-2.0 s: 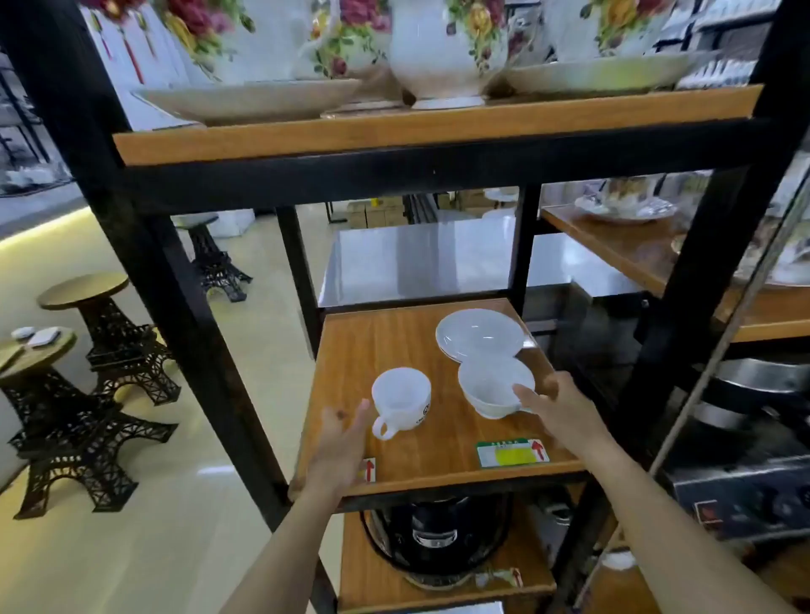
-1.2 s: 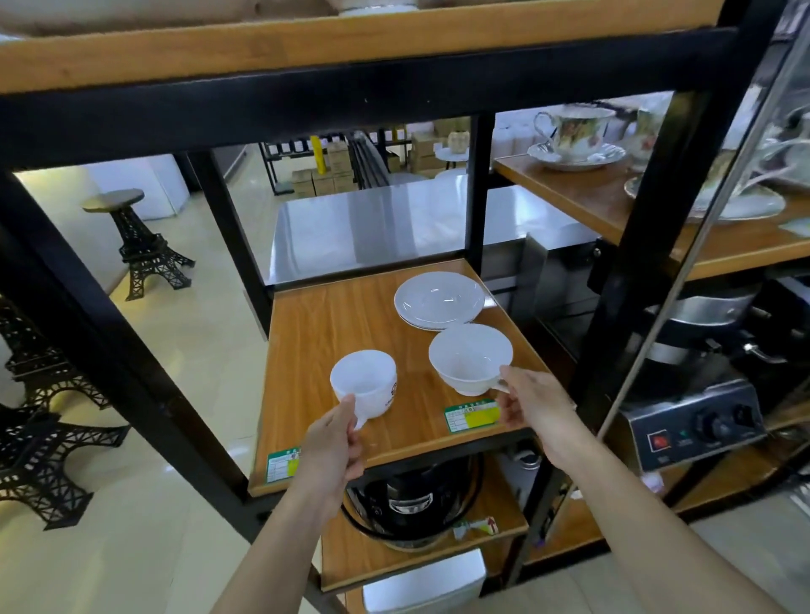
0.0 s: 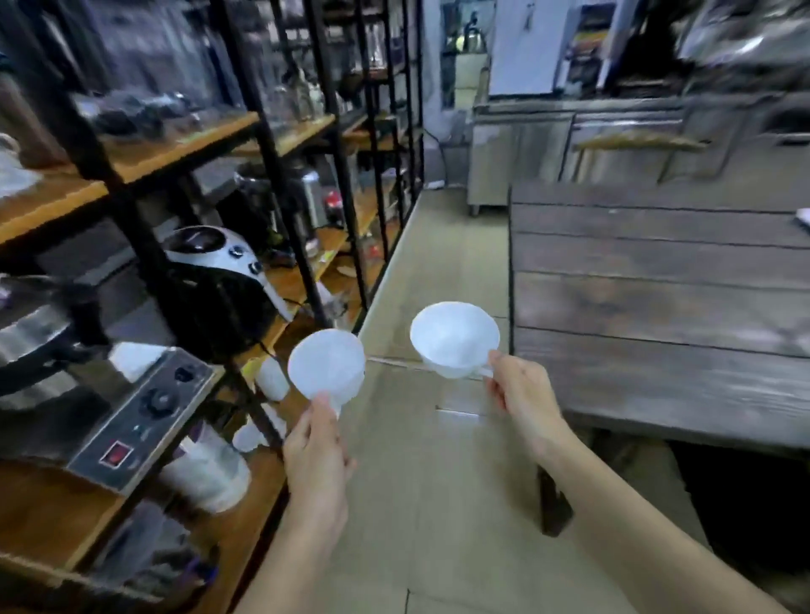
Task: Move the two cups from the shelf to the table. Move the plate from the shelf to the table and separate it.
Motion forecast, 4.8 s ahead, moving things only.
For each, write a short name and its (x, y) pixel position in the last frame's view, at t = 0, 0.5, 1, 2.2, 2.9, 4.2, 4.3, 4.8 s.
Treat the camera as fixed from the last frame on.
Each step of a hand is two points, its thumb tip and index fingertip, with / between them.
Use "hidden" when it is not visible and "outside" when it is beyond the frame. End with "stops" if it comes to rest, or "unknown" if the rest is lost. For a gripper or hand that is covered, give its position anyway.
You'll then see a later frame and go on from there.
small white cup: (327, 367) (545, 275) (600, 276) (602, 295) stops
wide white teacup: (454, 338) (660, 282) (702, 282) (687, 296) stops
left hand: (322, 396)/(336, 429) (541, 287)/(542, 309) (603, 284)/(614, 302) (614, 274)/(573, 260) (214, 386)/(164, 383) outside outside outside
right hand: (491, 356)/(502, 381) (682, 311)/(683, 325) (716, 301)/(703, 306) (690, 276)/(709, 253) (302, 345)/(316, 300) outside outside outside

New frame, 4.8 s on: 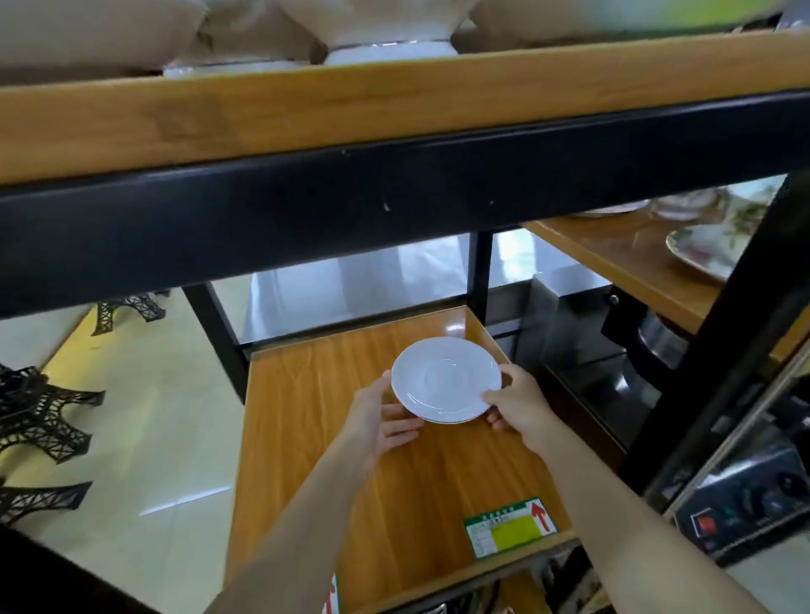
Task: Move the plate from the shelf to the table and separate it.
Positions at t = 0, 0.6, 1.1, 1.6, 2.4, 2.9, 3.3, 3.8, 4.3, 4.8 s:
plain white saucer: (445, 379) (443, 436) (527, 529) outside hidden hidden hidden hidden hidden hidden
left hand: (396, 373)/(385, 382) (399, 436)/(393, 429) (461, 529)/(456, 540) outside unknown
right hand: (484, 390)/(492, 367) (492, 436)/(491, 413) (604, 537)/(607, 500) unknown

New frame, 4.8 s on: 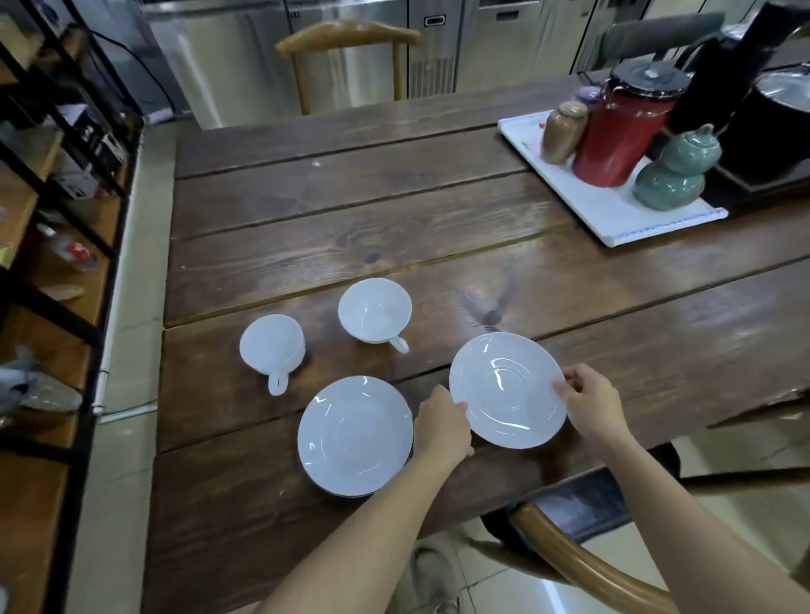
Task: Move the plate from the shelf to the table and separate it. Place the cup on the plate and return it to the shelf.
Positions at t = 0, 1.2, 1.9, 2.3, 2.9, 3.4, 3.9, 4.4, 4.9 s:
small white cup: (272, 346) (272, 346) (288, 352) (336, 373) (359, 419) stops
wide white teacup: (375, 311) (375, 311) (375, 311) (375, 311) (375, 311) (375, 311) (374, 310) (459, 311) (512, 366)
left hand: (460, 397)/(456, 400) (223, 346)/(209, 356) (290, 357)/(276, 338) (341, 423)/(321, 348) (358, 472)/(343, 395) (341, 414)/(314, 351) (373, 356)/(356, 306) (471, 353)/(445, 308) (510, 403)/(496, 349)
right hand: (558, 379)/(554, 383) (359, 329)/(358, 308) (286, 389)/(301, 334) (303, 412)/(331, 357) (331, 462)/(360, 405) (371, 408)/(388, 359) (368, 351)/(380, 293) (439, 348)/(462, 300) (485, 394)/(505, 355)

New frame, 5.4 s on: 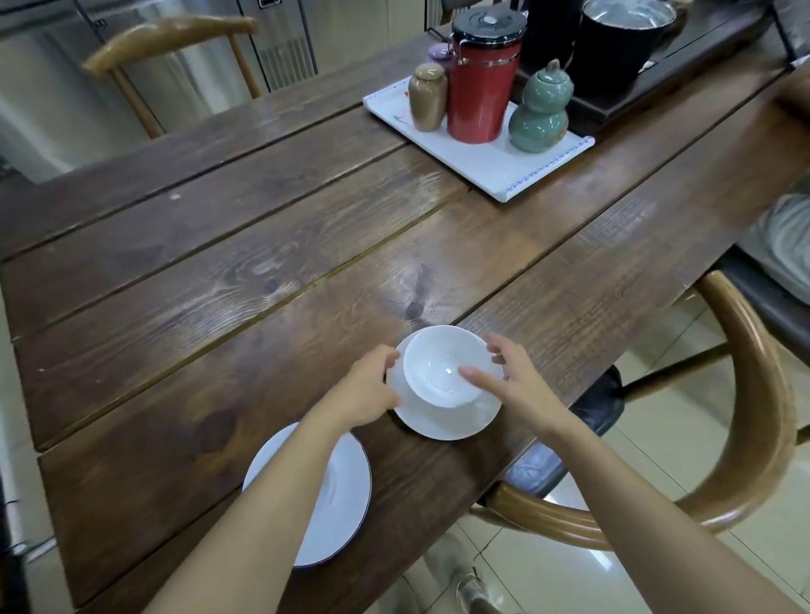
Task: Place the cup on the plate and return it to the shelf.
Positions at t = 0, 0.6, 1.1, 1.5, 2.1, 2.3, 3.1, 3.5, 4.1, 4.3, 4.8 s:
wide white teacup: (445, 366) (448, 365) (383, 323) outside hidden hidden hidden hidden hidden hidden hidden
plain white saucer: (447, 408) (453, 401) (400, 373) outside hidden hidden hidden hidden hidden hidden hidden
left hand: (403, 398)/(402, 357) (415, 360)/(409, 375) (334, 322)/(336, 341) outside unknown
right hand: (454, 369)/(472, 335) (479, 344)/(477, 372) (416, 287)/(421, 311) (79, 544)/(181, 492) unknown

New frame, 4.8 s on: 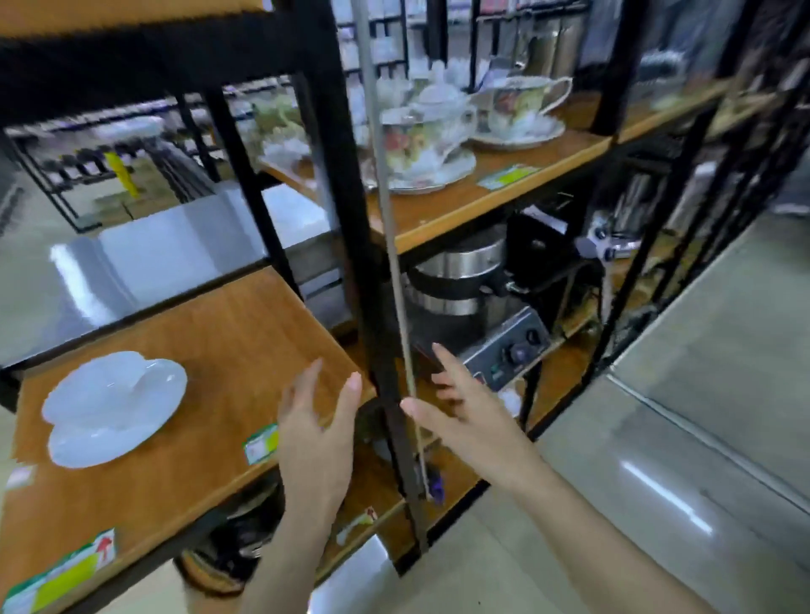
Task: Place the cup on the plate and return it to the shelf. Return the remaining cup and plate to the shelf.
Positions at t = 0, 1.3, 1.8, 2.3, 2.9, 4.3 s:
small white cup: outside outside outside outside (756, 592) (259, 344)
white saucer with dark rim: outside outside outside outside outside (279, 368)
left hand: (358, 372)/(328, 351) outside outside outside (732, 590)/(696, 608) (239, 341)/(221, 373)
right hand: (404, 400)/(429, 331) outside outside outside (763, 561)/(793, 587) (264, 318)/(287, 324)

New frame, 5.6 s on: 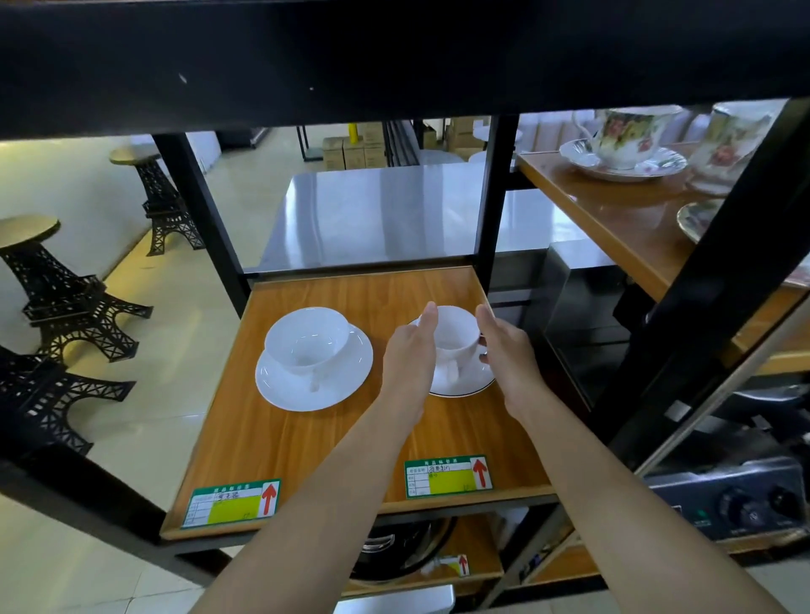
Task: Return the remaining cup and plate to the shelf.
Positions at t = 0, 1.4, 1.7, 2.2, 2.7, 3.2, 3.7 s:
left hand: (431, 303)/(424, 316) (245, 312)/(265, 327) (258, 309)/(272, 319) (237, 320)/(253, 337) (230, 326)/(247, 343) (231, 327)/(253, 347) (236, 332)/(254, 347)
right hand: (481, 303)/(474, 311) (358, 298)/(362, 312) (341, 311)/(344, 318) (363, 317)/(359, 336) (363, 318)/(367, 331) (367, 322)/(362, 339) (368, 331)/(364, 345)

